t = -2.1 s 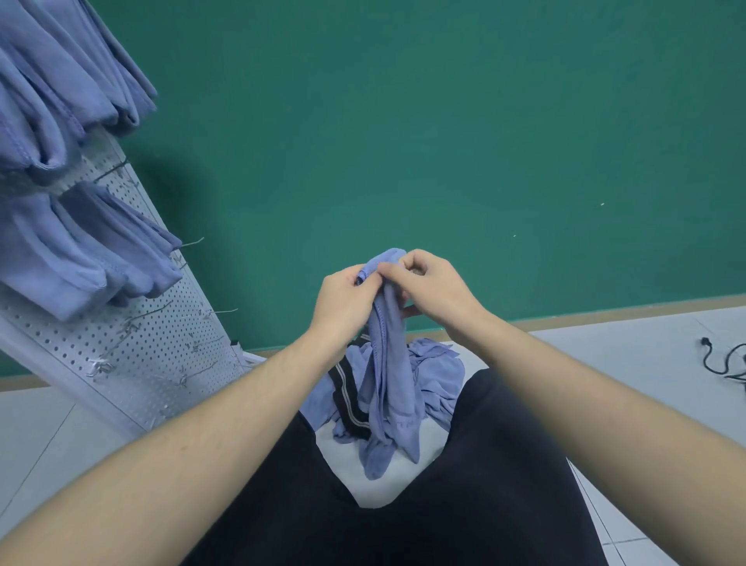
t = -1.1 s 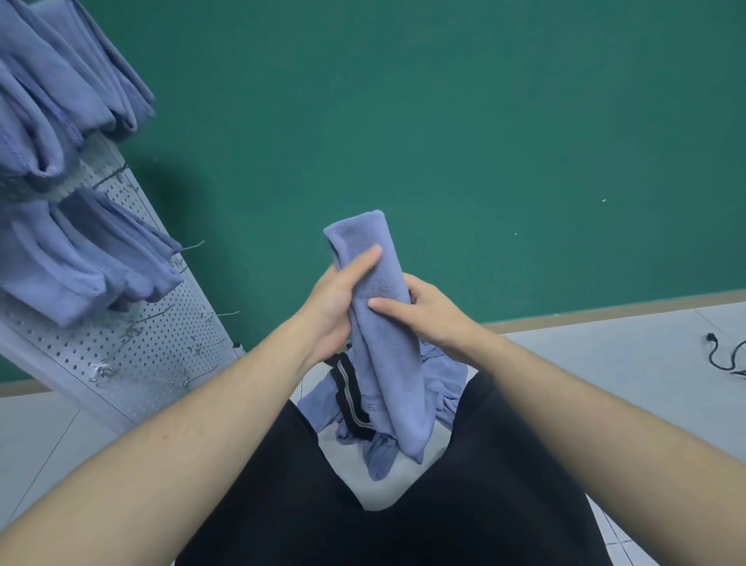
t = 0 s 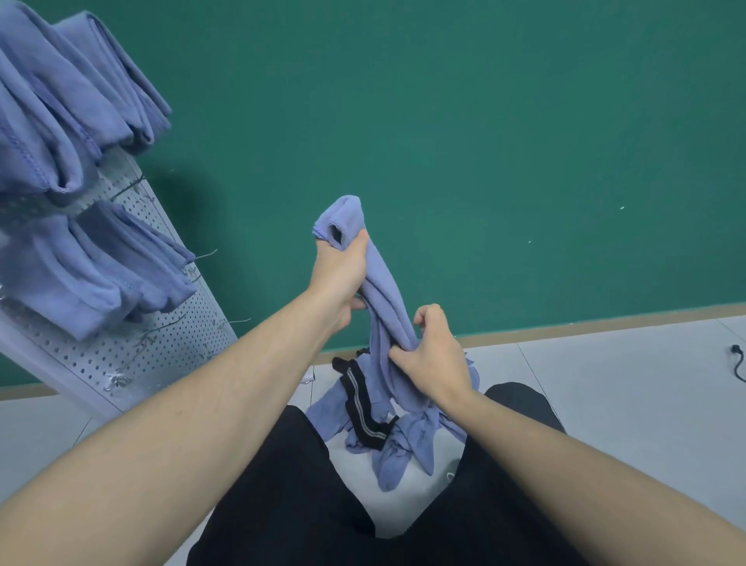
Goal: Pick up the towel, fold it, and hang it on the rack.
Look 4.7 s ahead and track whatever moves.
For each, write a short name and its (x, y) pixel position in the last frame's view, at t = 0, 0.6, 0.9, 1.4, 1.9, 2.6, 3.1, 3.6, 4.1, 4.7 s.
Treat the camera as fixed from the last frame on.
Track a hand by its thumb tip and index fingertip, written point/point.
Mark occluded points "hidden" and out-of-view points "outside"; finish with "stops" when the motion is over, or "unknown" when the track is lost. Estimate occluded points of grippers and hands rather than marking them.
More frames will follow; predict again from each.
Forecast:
blue towel: (385, 303) (352, 256) (332, 262) (297, 239) (261, 223) (203, 210) (183, 215) (171, 214) (181, 231) (158, 213)
left hand: (361, 231)/(352, 226) (334, 189)/(325, 190) (298, 179)/(288, 171) (222, 217)/(209, 213) (242, 182)/(235, 186) (181, 167)/(205, 171) (158, 162)/(172, 172) unknown
right hand: (398, 344)/(417, 331) (358, 289)/(373, 253) (332, 286)/(331, 267) (300, 221)/(283, 225) (252, 182)/(233, 206) (221, 206)/(201, 154) (182, 163)/(173, 151) (141, 146)/(135, 141) (141, 166)/(154, 178) (149, 214)/(158, 201)

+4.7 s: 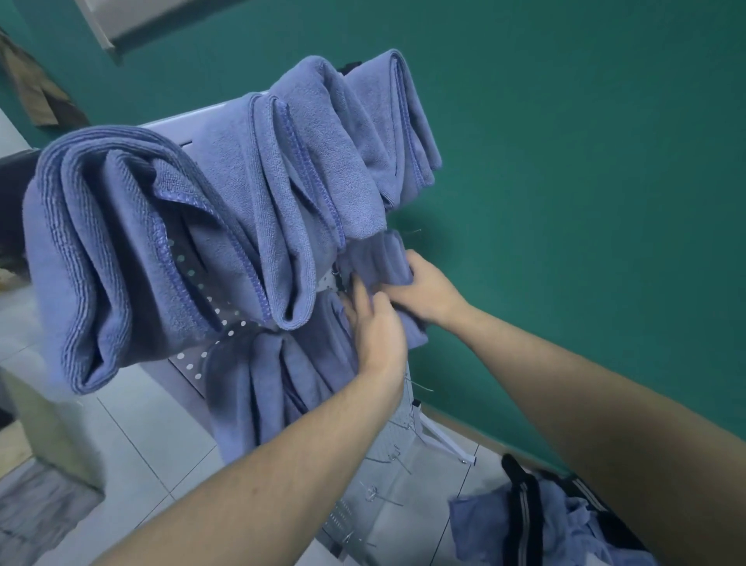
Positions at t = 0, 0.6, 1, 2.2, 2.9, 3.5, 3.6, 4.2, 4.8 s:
blue towel: (385, 266) (389, 283) stops
left hand: (375, 294)/(355, 268) (517, 472)/(525, 481) (565, 554)/(574, 563) outside (658, 522)/(665, 530) outside outside outside outside
right hand: (374, 290)/(388, 272) (566, 424)/(561, 420) outside outside (720, 537)/outside outside outside outside unknown

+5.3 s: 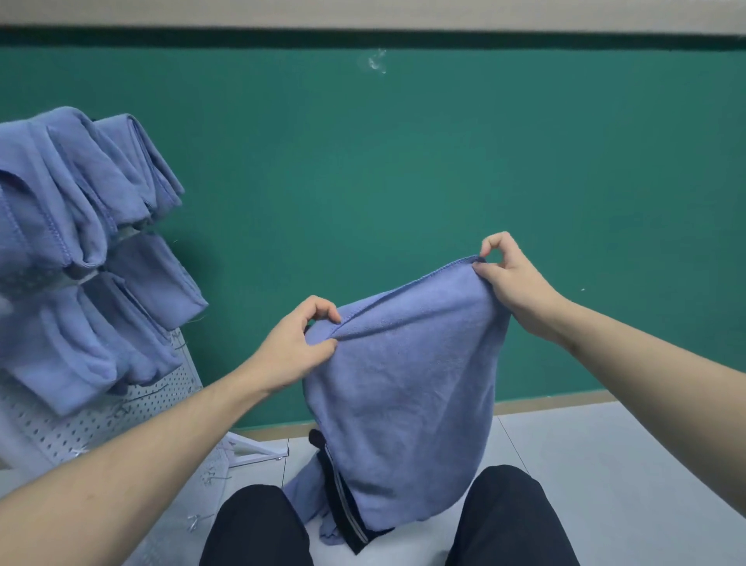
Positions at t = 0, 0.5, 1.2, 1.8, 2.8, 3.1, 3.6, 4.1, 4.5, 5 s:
blue towel: (408, 391) (412, 399) (410, 395) (376, 436) (397, 472) (396, 462) (386, 459) (387, 456) (394, 442) (383, 409)
left hand: (330, 343)/(339, 323) (319, 330)/(338, 330) (332, 333)/(332, 324) (374, 333)/(372, 337) (385, 389)/(399, 361) (379, 373)/(399, 356) (344, 374)/(383, 380) (364, 379)/(383, 378) (349, 363)/(355, 356) (341, 320)/(353, 326)
right hand: (478, 266)/(480, 259) (490, 277)/(473, 277) (473, 294)/(462, 264) (382, 342)/(395, 335) (387, 379)/(397, 368) (388, 378)/(405, 366) (423, 397)/(429, 388) (434, 380)/(437, 372) (417, 362)/(421, 327) (412, 321)/(419, 328)

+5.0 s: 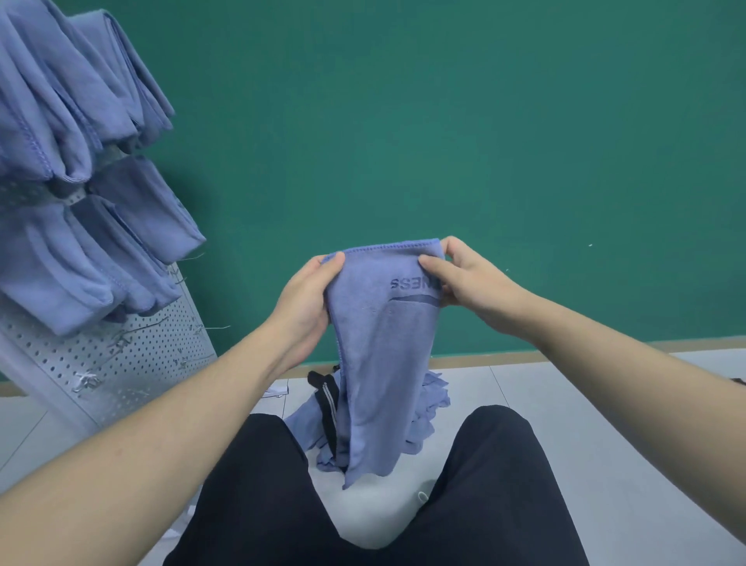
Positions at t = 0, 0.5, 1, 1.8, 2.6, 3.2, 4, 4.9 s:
blue towel: (385, 344) (406, 359) (388, 353) (378, 381) (396, 384) (400, 390) (403, 403) (389, 392)
left hand: (345, 254)/(357, 261) (376, 289)/(390, 284) (360, 287)/(363, 279) (355, 315)/(358, 313) (374, 332)/(379, 320) (358, 343)/(368, 322) (371, 360)/(389, 330) (366, 358)/(385, 328)
right hand: (419, 257)/(426, 265) (421, 249)/(421, 263) (417, 315)/(409, 324) (404, 335)/(400, 349) (436, 313)/(435, 332) (437, 326)/(418, 308) (430, 333)/(418, 318) (414, 335)/(413, 321)

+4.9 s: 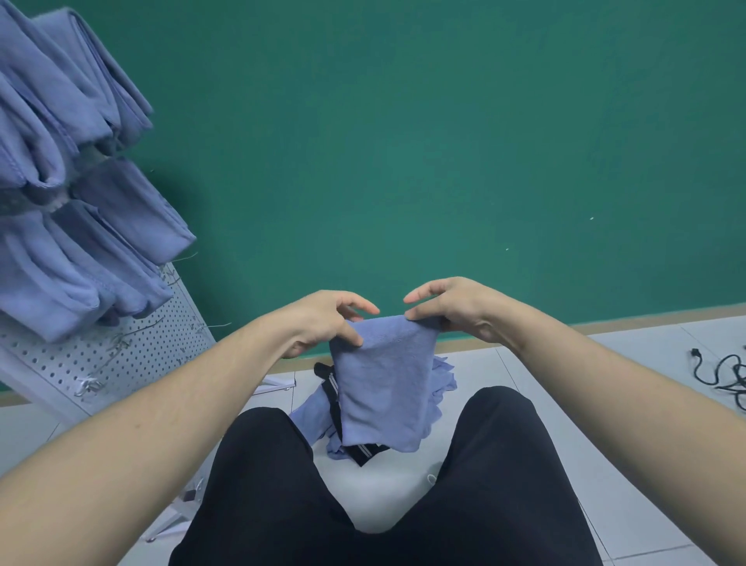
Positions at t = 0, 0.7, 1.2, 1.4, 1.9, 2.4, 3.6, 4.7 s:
blue towel: (385, 379) (387, 353) (395, 346) (394, 353) (393, 337) (388, 344) (374, 310) (301, 258)
left hand: (360, 347)/(377, 315) (362, 289)/(353, 301) (360, 276)/(355, 292) (360, 279)/(352, 294) (373, 286)/(360, 292) (376, 271)/(367, 282) (317, 260)/(300, 245) (289, 262)/(299, 255)
right hand: (407, 320)/(405, 307) (412, 291)/(418, 301) (399, 268)/(400, 287) (393, 292)/(406, 280) (400, 283)/(419, 287) (385, 287)/(385, 283) (371, 325)/(383, 314) (309, 256)/(292, 243)

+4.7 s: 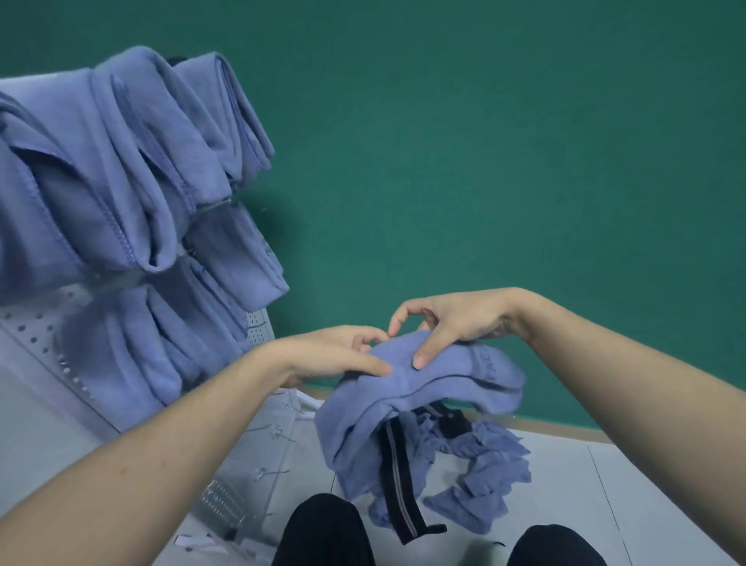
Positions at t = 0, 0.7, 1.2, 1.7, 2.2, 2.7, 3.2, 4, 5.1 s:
blue towel: (408, 379) (350, 266) (302, 232) (278, 212) (270, 226) (270, 234) (276, 243) hidden hidden
blue towel: (480, 488) (480, 488) (480, 488) (480, 488) (480, 488) (480, 488) (480, 488) (480, 488) (468, 443)
left hand: (390, 370)/(400, 356) (349, 247)/(358, 255) (292, 220)/(294, 217) (250, 203)/(245, 204) (258, 228)/(238, 213) (298, 291)/(271, 268) (369, 366)/(369, 361) (428, 443)/(427, 435) (457, 436)/(455, 435)
right hand: (416, 367)/(395, 339) (374, 268)/(363, 233) (320, 212)/(305, 199) (278, 197)/(266, 185) (265, 206)/(260, 214) (271, 248)/(290, 232) (394, 293)/(396, 299) (471, 453)/(466, 453) (471, 399)/(474, 407)

